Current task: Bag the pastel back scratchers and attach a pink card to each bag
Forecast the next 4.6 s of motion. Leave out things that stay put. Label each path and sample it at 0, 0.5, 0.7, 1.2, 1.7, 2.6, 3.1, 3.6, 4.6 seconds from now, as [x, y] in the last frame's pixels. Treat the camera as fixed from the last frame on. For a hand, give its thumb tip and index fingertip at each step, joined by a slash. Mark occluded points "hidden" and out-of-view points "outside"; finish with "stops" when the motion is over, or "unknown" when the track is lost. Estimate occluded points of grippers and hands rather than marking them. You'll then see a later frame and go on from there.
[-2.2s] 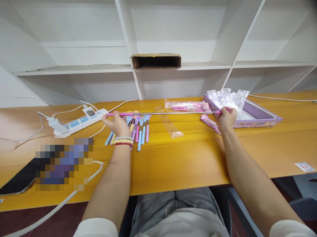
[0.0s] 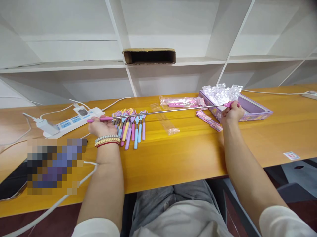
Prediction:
pink telescopic back scratcher: [162, 111] [162, 111] [166, 111] [163, 114] [161, 111] [164, 114] [164, 114] [173, 109] [186, 109]
right hand: [235, 100]/[232, 104] [218, 100]/[219, 102] [195, 106]/[197, 108] [179, 114]/[180, 113] [189, 107]/[188, 107] [230, 105]/[233, 103] unknown

